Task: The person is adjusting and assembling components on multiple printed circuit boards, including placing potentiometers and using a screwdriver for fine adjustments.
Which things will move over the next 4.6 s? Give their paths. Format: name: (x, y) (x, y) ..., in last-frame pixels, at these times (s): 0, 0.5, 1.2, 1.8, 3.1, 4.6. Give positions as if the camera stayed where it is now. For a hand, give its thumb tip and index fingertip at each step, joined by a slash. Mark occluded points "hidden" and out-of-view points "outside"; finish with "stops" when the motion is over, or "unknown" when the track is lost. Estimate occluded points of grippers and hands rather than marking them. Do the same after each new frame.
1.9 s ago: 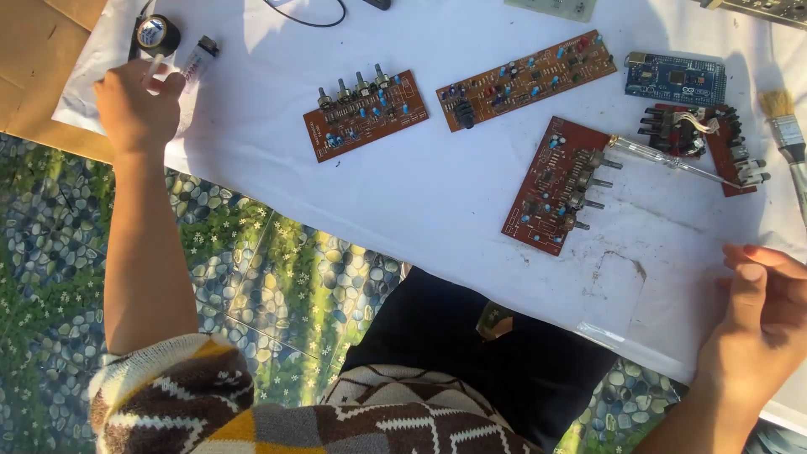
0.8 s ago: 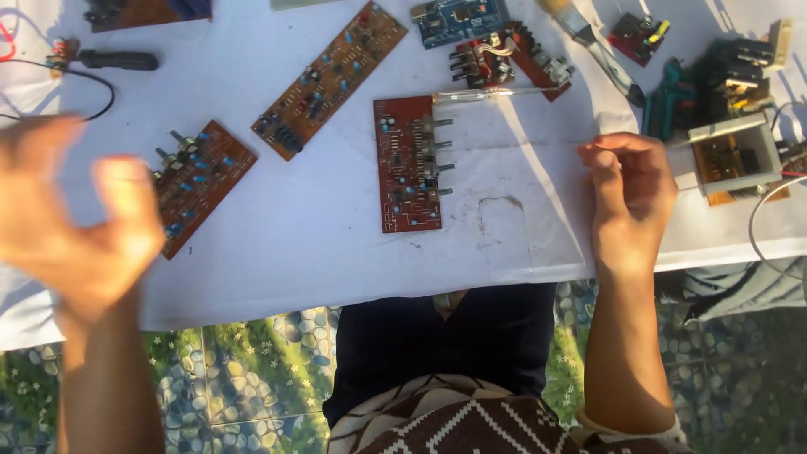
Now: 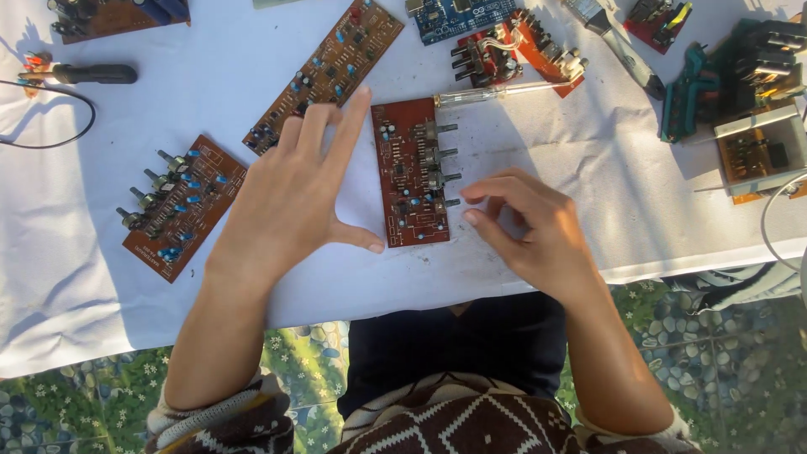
red-brown circuit board with four potentiometers: (411, 172) (411, 173) (410, 171) (387, 176) (392, 168) (402, 170)
right hand: (475, 210)/(471, 197) (456, 206)/(451, 201) (454, 216)/(455, 213) (456, 228)/(451, 218) (450, 213)/(455, 222) (454, 207)/(471, 229)

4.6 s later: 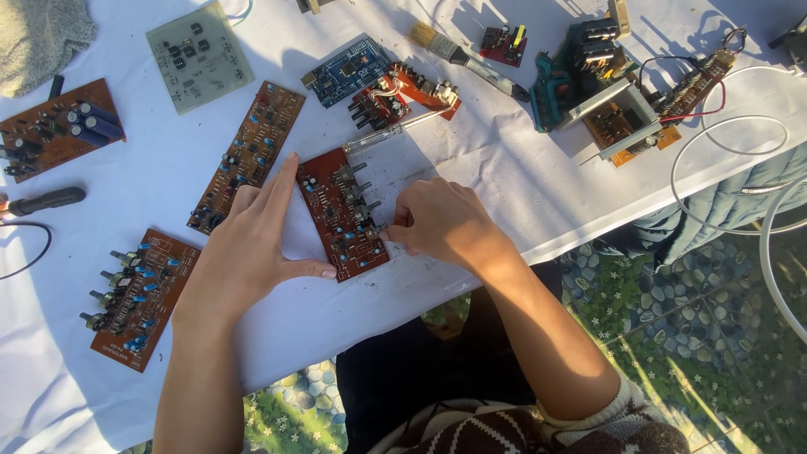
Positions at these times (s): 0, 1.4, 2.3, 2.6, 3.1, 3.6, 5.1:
left hand: (335, 276)/(294, 157) (335, 276)/(288, 158) (335, 274)/(291, 158) (336, 277)/(292, 160) (364, 272)/(351, 194) (358, 284)/(320, 167) (342, 246)/(304, 161)
right hand: (388, 233)/(408, 247) (394, 231)/(391, 231) (396, 247)/(380, 242) (399, 242)/(382, 222) (397, 245)/(388, 223) (379, 183)/(372, 176) (358, 183)/(361, 184)

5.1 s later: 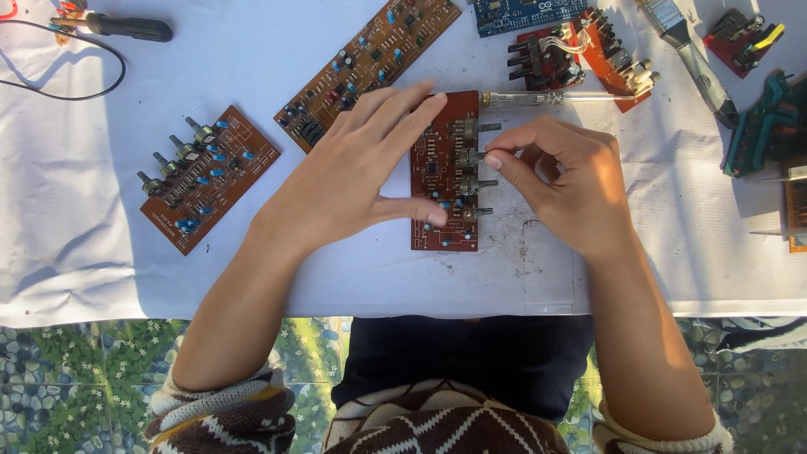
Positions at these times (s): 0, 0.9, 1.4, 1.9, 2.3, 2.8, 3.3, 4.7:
red-brown circuit board with four potentiometers: (446, 172) (446, 193) (477, 185) (493, 188) (499, 195) (497, 196) (500, 201) (554, 170)
left hand: (442, 219)/(443, 103) (455, 184)/(450, 165) (466, 199)/(471, 173) (467, 211)/(482, 188) (470, 215)/(485, 194) (471, 215)/(484, 190) (474, 218)/(486, 196) (476, 244)/(489, 208)
right hand: (490, 154)/(492, 156) (470, 175)/(473, 167) (498, 200)/(480, 134) (499, 218)/(491, 121) (505, 230)/(496, 127) (502, 219)/(496, 138) (504, 223)/(495, 139) (556, 188)/(555, 123)

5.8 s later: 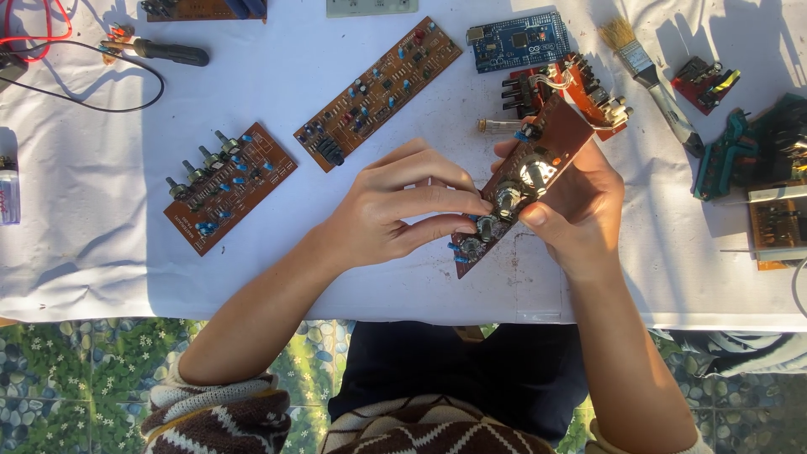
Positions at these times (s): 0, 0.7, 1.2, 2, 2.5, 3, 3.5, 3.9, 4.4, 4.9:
red-brown circuit board with four potentiometers: (523, 185) (541, 177) (539, 177) (493, 234) (482, 245) (467, 165) (493, 169) (491, 198) stops
left hand: (471, 225)/(484, 208) (477, 244)/(482, 220) (478, 242)/(481, 220) (466, 200)/(472, 142) (453, 185)/(466, 174) (395, 110)/(404, 99) (419, 155)/(427, 142) (423, 193)/(425, 199) (462, 176)/(476, 160) (468, 171)/(477, 163)
right hand: (526, 210)/(530, 128) (548, 190)/(547, 135) (546, 189)/(546, 136) (514, 236)/(488, 192) (499, 237)/(467, 206) (618, 149)/(552, 135) (581, 143)/(571, 128) (588, 125)/(560, 151) (526, 174)/(561, 123) (484, 229)/(535, 114)

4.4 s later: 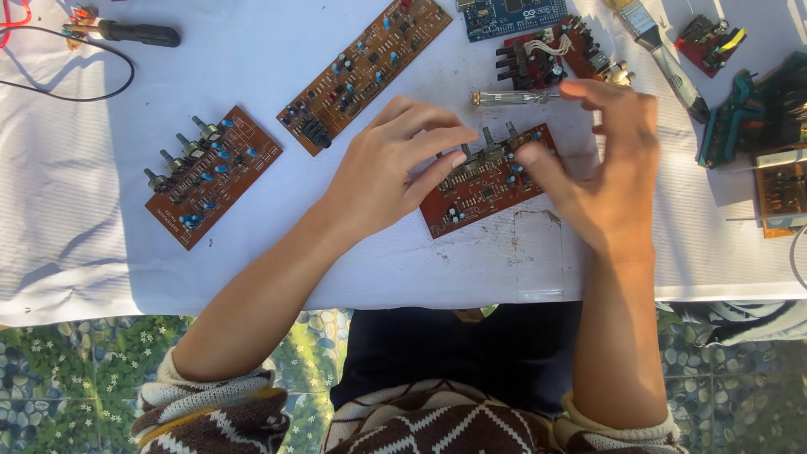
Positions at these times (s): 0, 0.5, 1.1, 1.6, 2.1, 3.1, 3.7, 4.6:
left hand: (460, 154)/(474, 136) (466, 149)/(475, 140) (463, 151)/(473, 140) (449, 174)/(446, 155) (455, 156)/(459, 138) (460, 146)/(463, 154) (460, 147)/(463, 153) (457, 148)/(457, 161)
right hand: (528, 149)/(563, 92) (484, 210)/(536, 84) (480, 211)/(521, 95) (480, 213)/(517, 99) (480, 213)/(514, 101) (482, 212)/(492, 156) (482, 210)/(496, 142) (471, 169)/(474, 159)

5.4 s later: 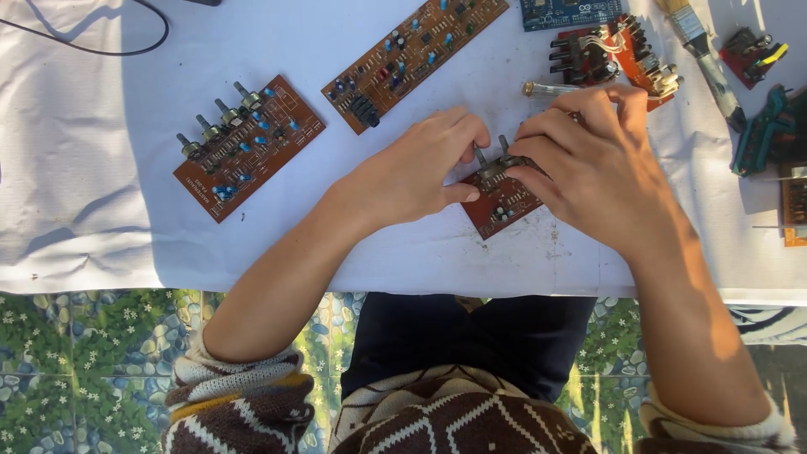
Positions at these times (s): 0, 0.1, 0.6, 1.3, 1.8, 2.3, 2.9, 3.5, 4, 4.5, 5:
left hand: (477, 198)/(480, 158) (476, 198)/(481, 156) (489, 204)/(470, 165) (506, 218)/(467, 179) (506, 219)/(468, 179) (507, 220)/(469, 180) stops
right hand: (507, 166)/(521, 149) (507, 162)/(522, 148) (508, 161)/(526, 152) (513, 149)/(529, 153) (510, 150)/(531, 150) (508, 149)/(534, 150) (510, 144)/(535, 155) (523, 138)/(536, 158) (519, 138)/(535, 155) (528, 130)/(531, 153) (536, 131)/(532, 152)

